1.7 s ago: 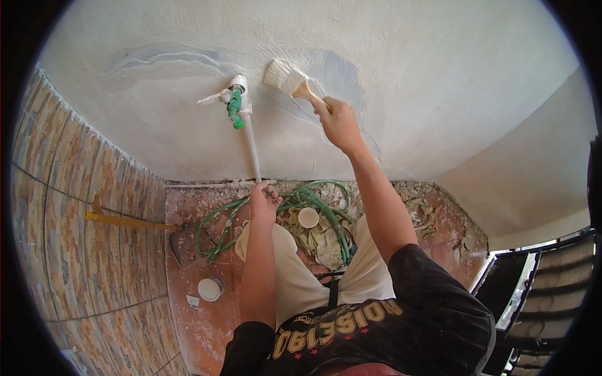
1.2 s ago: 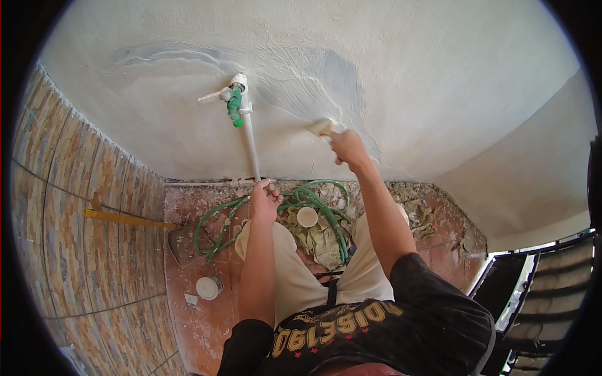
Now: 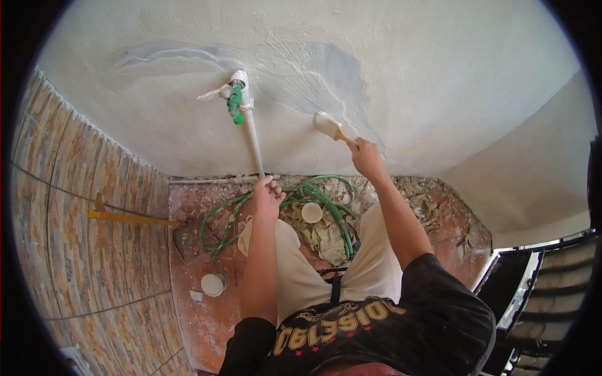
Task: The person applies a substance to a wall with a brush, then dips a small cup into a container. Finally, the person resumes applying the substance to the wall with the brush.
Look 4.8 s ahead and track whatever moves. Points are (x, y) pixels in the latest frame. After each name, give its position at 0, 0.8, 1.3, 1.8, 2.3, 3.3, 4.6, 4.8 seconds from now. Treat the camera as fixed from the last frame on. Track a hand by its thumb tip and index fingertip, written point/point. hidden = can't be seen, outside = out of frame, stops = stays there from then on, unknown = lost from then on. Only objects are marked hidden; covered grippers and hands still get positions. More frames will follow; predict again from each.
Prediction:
wooden-handled paintbrush: (339, 133) (302, 102) (359, 149) (305, 106) (312, 123) (275, 79) (358, 140) (309, 85)
right hand: (350, 141)/(354, 148) (315, 119)/(320, 122) (360, 155)/(364, 166) (317, 126)/(322, 132) (316, 131)/(321, 140) (294, 89)/(299, 100) (364, 146)/(364, 158) (330, 96)/(329, 110)

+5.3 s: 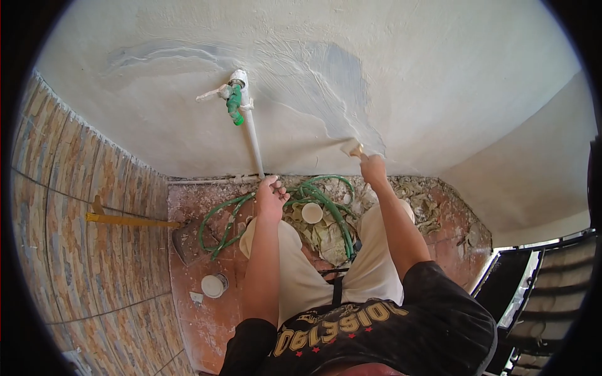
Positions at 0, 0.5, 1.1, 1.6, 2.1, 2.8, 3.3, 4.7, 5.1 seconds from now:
wooden-handled paintbrush: (357, 151) (321, 111) (310, 70) (351, 136) (354, 112) (324, 72) (373, 150) (363, 107) (351, 88)
right hand: (361, 153)/(366, 165) (338, 127)/(340, 134) (334, 93)/(330, 106) (362, 142)/(362, 152) (375, 125)/(372, 134) (351, 84)/(349, 93) (382, 160)/(375, 163) (369, 115)/(369, 120) (364, 100)/(361, 103)

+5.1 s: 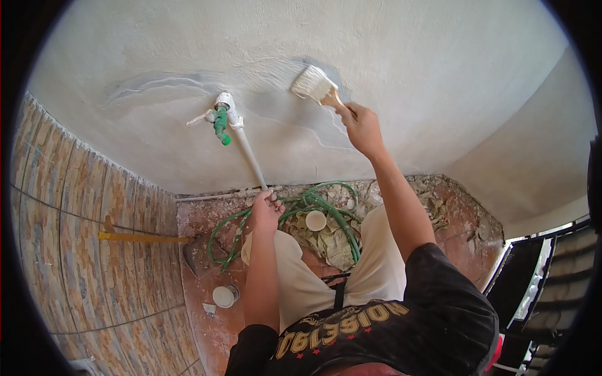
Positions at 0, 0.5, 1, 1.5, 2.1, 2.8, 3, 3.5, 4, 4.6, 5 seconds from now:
wooden-handled paintbrush: (329, 97) (338, 117) (353, 129) (321, 74) (362, 151) (356, 137) (367, 151) (326, 109) (343, 124) (365, 142) (353, 125)
right hand: (343, 107)/(341, 111) (347, 122)/(350, 130) (364, 138)/(358, 147) (340, 90)/(343, 88) (362, 161)/(365, 168) (361, 146)/(362, 158) (366, 153)/(368, 166) (336, 122)/(336, 130) (348, 130)/(352, 144) (368, 145)/(372, 159) (361, 133)/(366, 143)

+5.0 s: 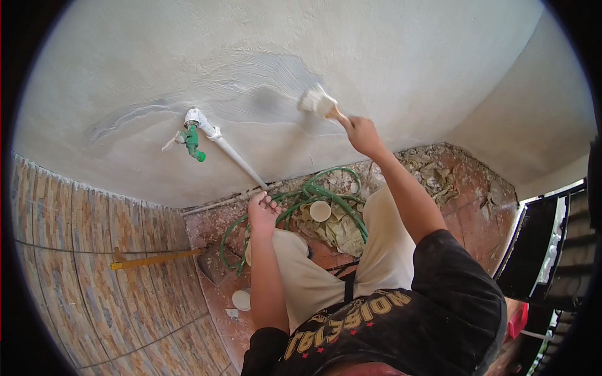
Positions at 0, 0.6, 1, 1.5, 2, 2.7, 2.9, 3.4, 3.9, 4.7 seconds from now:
wooden-handled paintbrush: (332, 111) (311, 95) (377, 139) (339, 115) (305, 88) (379, 144) (337, 132) (355, 124) (357, 130) (359, 130)
right hand: (342, 118)/(350, 127) (324, 105)/(332, 116) (381, 137)/(388, 144) (349, 121)/(357, 129) (321, 95)/(336, 107) (382, 143)/(392, 149) (347, 132)/(362, 138) (364, 128)/(372, 134) (367, 132)/(379, 138) (369, 131)/(379, 143)

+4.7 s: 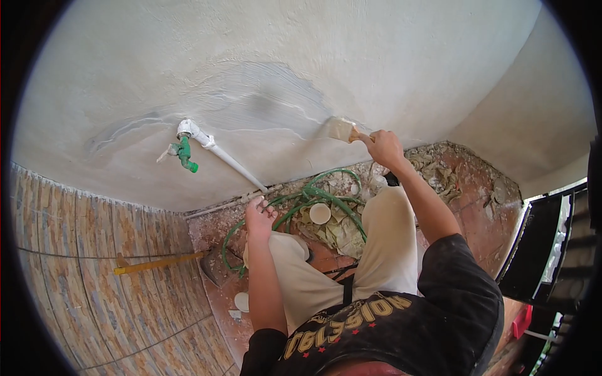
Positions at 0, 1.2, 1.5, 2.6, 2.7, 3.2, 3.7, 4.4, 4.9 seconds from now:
wooden-handled paintbrush: (353, 133) (330, 110) (320, 98) (328, 118) (338, 120) (388, 146) (350, 127) (335, 111) (341, 119)
right hand: (363, 135)/(374, 147) (343, 112)/(359, 121) (332, 104)/(345, 115) (344, 127)/(352, 137) (352, 126)/(357, 135) (392, 149)/(398, 152) (361, 131)/(367, 145) (350, 115)/(357, 129) (354, 120)/(361, 128)

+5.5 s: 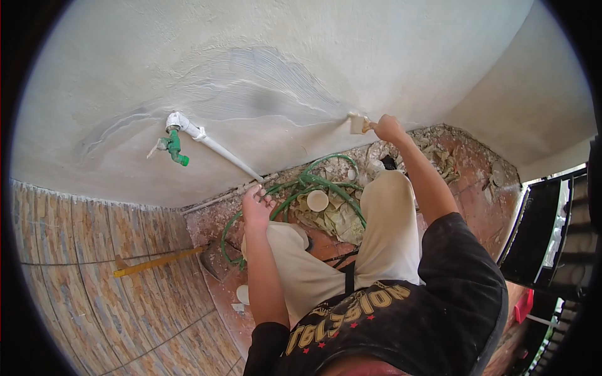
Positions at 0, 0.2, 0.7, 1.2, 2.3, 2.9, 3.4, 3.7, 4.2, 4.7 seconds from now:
wooden-handled paintbrush: (366, 124) (330, 96) (363, 121) (311, 86) (362, 126) (316, 86) (342, 105) (299, 72) (355, 117) (304, 81)
right hand: (368, 120)/(380, 128) (340, 95)/(356, 102) (372, 124)/(382, 130) (330, 91)/(343, 106) (366, 125)/(376, 133) (333, 93)/(335, 94) (357, 108)/(357, 109) (327, 81)/(321, 73) (373, 126)/(365, 119) (325, 91)/(328, 84)

